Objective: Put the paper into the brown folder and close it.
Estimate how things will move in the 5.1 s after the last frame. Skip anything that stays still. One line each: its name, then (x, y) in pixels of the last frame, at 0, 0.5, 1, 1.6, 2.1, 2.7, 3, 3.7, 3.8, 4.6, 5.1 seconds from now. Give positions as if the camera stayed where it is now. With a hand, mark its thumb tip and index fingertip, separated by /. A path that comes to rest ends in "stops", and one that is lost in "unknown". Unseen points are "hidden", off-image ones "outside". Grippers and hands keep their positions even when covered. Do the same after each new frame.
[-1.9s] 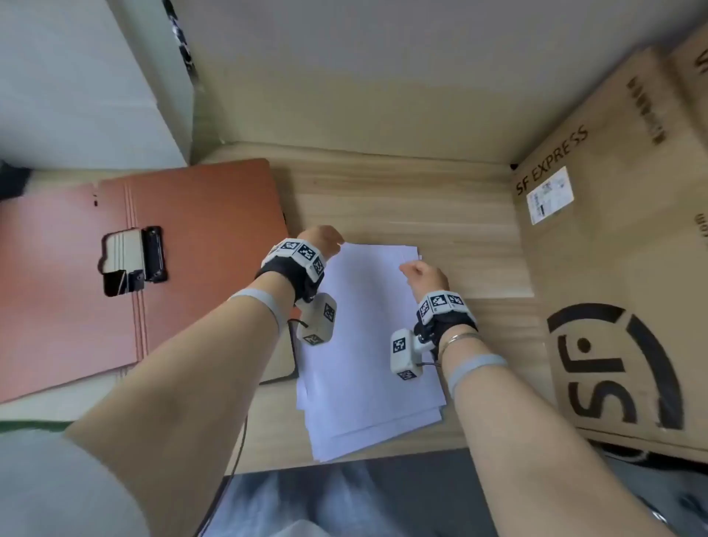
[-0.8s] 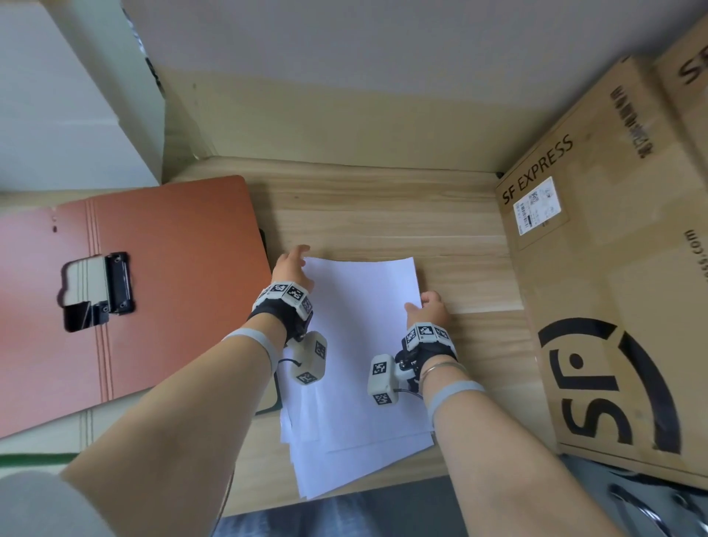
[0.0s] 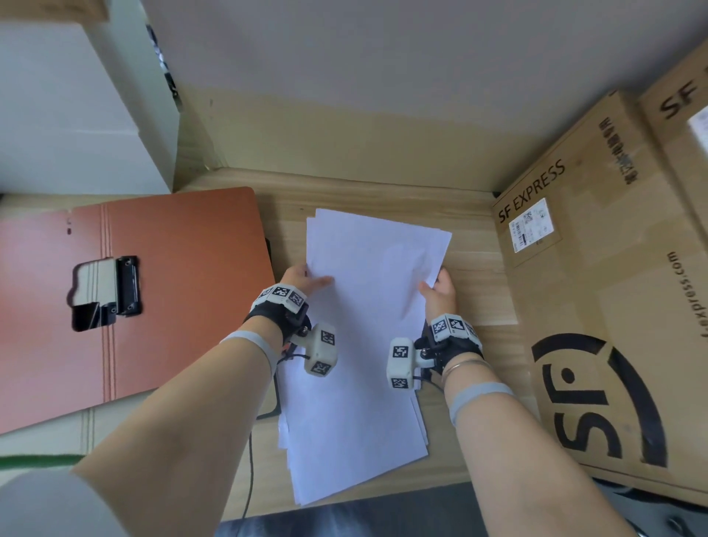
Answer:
brown clip folder: (120, 299) (120, 299) (120, 299) (120, 299) (120, 299) (120, 299) (120, 299) (120, 299) (120, 299) (184, 311) (205, 314)
white paper sheets: (371, 308) (370, 226) (361, 229) (302, 201) (227, 271) (217, 274) (204, 275) (204, 276) (202, 278) (245, 289) (266, 297)
left hand: (330, 277)/(320, 274) (331, 222)/(327, 203) (319, 236)/(318, 231) (258, 208)/(254, 209) (143, 281)/(117, 276) (131, 278)/(121, 277) (124, 283)/(122, 286) (140, 280)/(123, 275) (135, 279)/(124, 278) (61, 300)/(63, 301) (9, 322)/outside
right hand: (420, 287)/(416, 270) (396, 259)/(402, 244) (381, 262)/(390, 248) (344, 208)/(350, 213) (268, 262)/(282, 261) (254, 266)/(272, 264) (242, 263)/(255, 261) (234, 266)/(252, 264) (233, 267)/(249, 263) (299, 258)/(298, 263) (316, 273)/(318, 278)

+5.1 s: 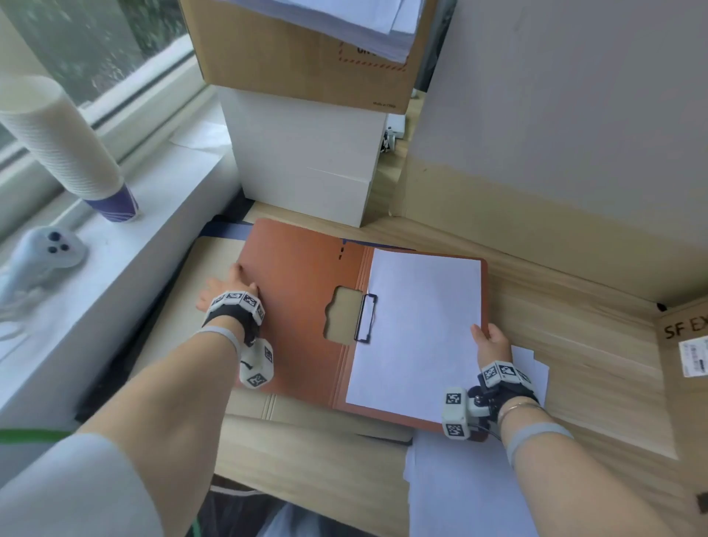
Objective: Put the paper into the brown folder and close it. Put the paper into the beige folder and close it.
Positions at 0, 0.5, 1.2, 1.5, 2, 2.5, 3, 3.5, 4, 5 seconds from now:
brown clip folder: (354, 330) (377, 317) (425, 336) (482, 325) (601, 370) (605, 361) (611, 361) stops
white paper sheets: hidden hidden hidden hidden hidden hidden hidden (476, 436) (476, 436) (490, 429)
left hand: (253, 292)/(243, 277) (349, 223)/(362, 235) (476, 335)/(497, 323) (476, 304)/(481, 280) (543, 356)/(538, 350) (559, 351)/(554, 351) (541, 335)/(533, 326) (482, 355)/(477, 340) (469, 373)/(471, 333) (469, 361)/(470, 325)
right hand: (473, 328)/(470, 333) (490, 320)/(475, 321) (478, 356)/(486, 327) (558, 353)/(558, 331) (685, 404)/(683, 386) (667, 389)/(674, 373) (640, 380)/(617, 361) (541, 381)/(522, 369) (521, 387)/(521, 384) (537, 374)/(533, 379)

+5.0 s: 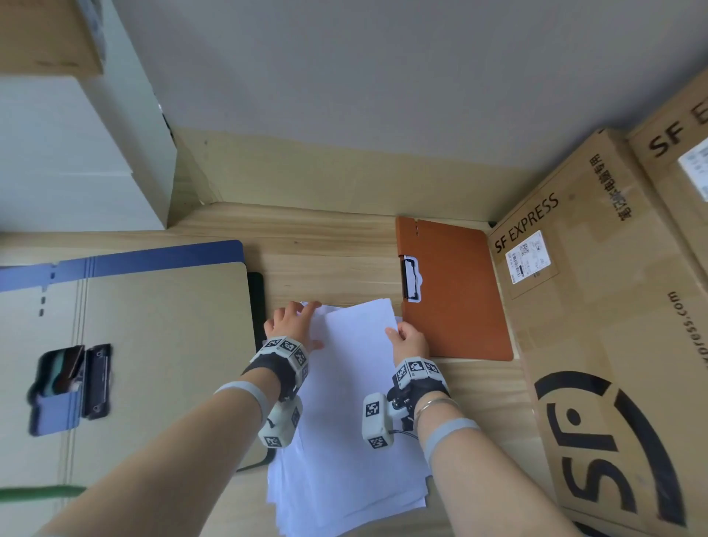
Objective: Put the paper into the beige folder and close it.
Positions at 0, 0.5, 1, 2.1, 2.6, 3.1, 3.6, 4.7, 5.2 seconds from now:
beige clip folder: (111, 371) (111, 371) (111, 371) (111, 371) (111, 371) (111, 371) (111, 371) (111, 371) (145, 368)
white paper sheets: (354, 404) (351, 349) (347, 292) (332, 265) (223, 324) (201, 352) (192, 360) (181, 368) (193, 361)
left hand: (321, 342)/(317, 303) (315, 307)/(297, 295) (310, 259)/(309, 245) (289, 272)/(285, 271) (172, 326)/(170, 311) (106, 368)/(84, 359) (91, 366)/(82, 362) (102, 359)/(88, 358) (119, 352)/(103, 346)
right hand: (388, 331)/(386, 337) (411, 296)/(409, 282) (387, 285)/(393, 279) (365, 289)/(375, 280) (264, 310)/(289, 305) (241, 344)/(259, 341) (230, 351)/(252, 345) (213, 356)/(250, 344) (258, 321)/(263, 333)

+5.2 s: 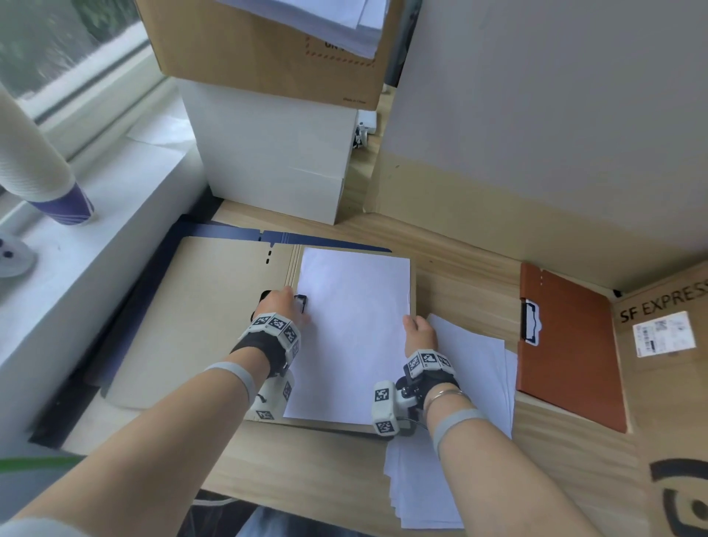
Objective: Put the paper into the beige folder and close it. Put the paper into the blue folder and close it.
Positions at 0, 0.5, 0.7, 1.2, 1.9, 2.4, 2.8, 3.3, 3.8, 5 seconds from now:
beige clip folder: (260, 332) (311, 335) (318, 334) (329, 318) (395, 340) (446, 329) (555, 348) (572, 344) (581, 344) (581, 344)
white paper sheets: (350, 334) (387, 340) (386, 340) (402, 340) hidden hidden hidden hidden hidden hidden
left hand: (301, 310)/(287, 302) (244, 304)/(229, 301) (224, 303)/(206, 295) (246, 249)/(256, 243) (454, 332)/(462, 321) (433, 308)/(441, 283) (526, 342)/(510, 339) (541, 342)/(534, 344) (524, 335)/(524, 337) (432, 363)/(436, 327)
right hand: (406, 318)/(403, 329) (443, 324)/(444, 335) (445, 326)/(445, 337) (458, 326)/(449, 336) (460, 344)/(454, 331) (516, 346)/(515, 328) (624, 374)/(620, 357) (630, 370)/(634, 354) (617, 363)/(608, 343) (488, 389)/(492, 386)

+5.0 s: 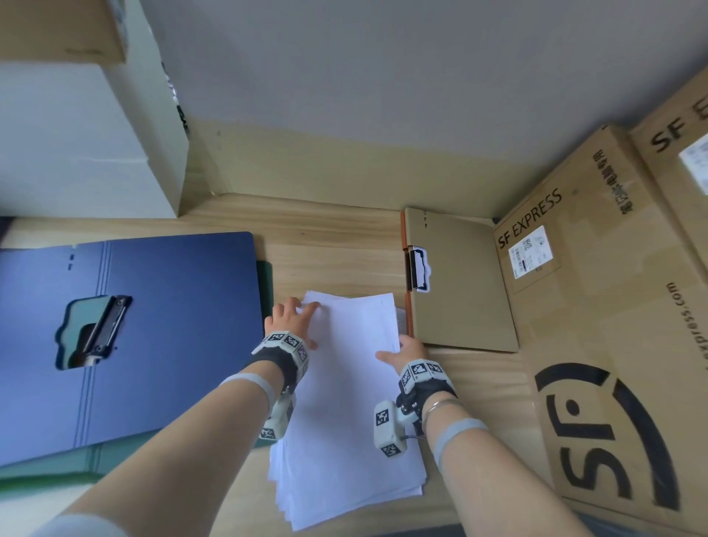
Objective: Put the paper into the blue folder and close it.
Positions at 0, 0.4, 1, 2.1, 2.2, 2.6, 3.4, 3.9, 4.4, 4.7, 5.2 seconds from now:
white paper sheets: (352, 399) (349, 386) (357, 378) (358, 284) (357, 267) (353, 270) (341, 221) (227, 294) (215, 315) (215, 307) (208, 312)
left hand: (316, 343)/(317, 303) (300, 326)/(298, 289) (301, 317)/(284, 295) (313, 236)/(316, 221) (320, 229)/(310, 209) (309, 267)/(306, 246) (294, 230)/(291, 236) (154, 293)/(149, 287) (125, 329)/(106, 319) (128, 319)/(107, 313) (117, 318)/(102, 325)
right hand: (377, 353)/(385, 347) (394, 343)/(396, 339) (417, 336)/(409, 338) (396, 288)/(404, 277) (399, 274)/(399, 265) (365, 283)/(386, 269) (369, 245)/(380, 236) (260, 286)/(284, 286) (245, 309)/(261, 311) (245, 303)/(263, 304) (239, 305)/(254, 307)

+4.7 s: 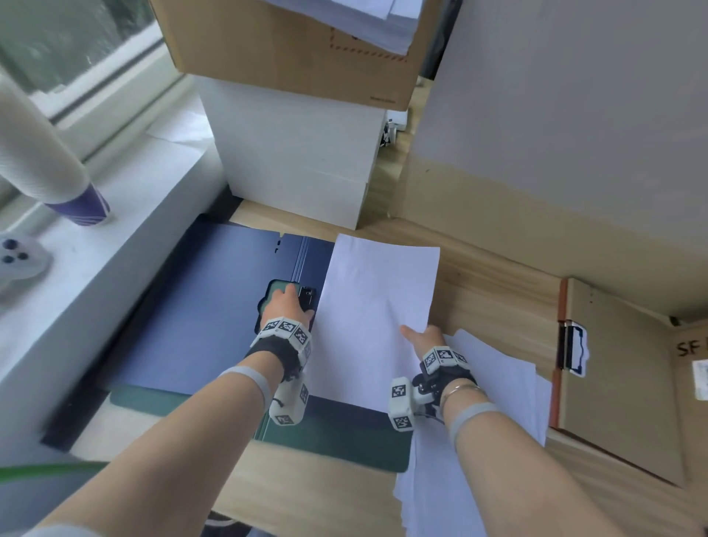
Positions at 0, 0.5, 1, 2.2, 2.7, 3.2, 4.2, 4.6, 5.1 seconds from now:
blue clip folder: (257, 319) (257, 319) (257, 319) (257, 319) (268, 324) (313, 327) (343, 322) (394, 332) (397, 336)
white paper sheets: (373, 321) (364, 322) (353, 321) (358, 329) (362, 329) (386, 331) (408, 343) hidden hidden
left hand: (310, 310)/(294, 298) (303, 307)/(296, 311) (299, 307)/(296, 311) (309, 312)/(297, 304) (308, 314)/(296, 309) (230, 306)/(219, 307) (282, 251)/(296, 244) (461, 324)/(475, 320) (437, 343)/(460, 317)
right hand: (403, 328)/(412, 332) (394, 327)/(402, 331) (382, 320)/(400, 322) (385, 325)/(397, 324) (421, 313)/(418, 328) (450, 318)/(454, 331) (471, 333)/(458, 334) (477, 333)/(454, 332) (464, 360)/(463, 333)

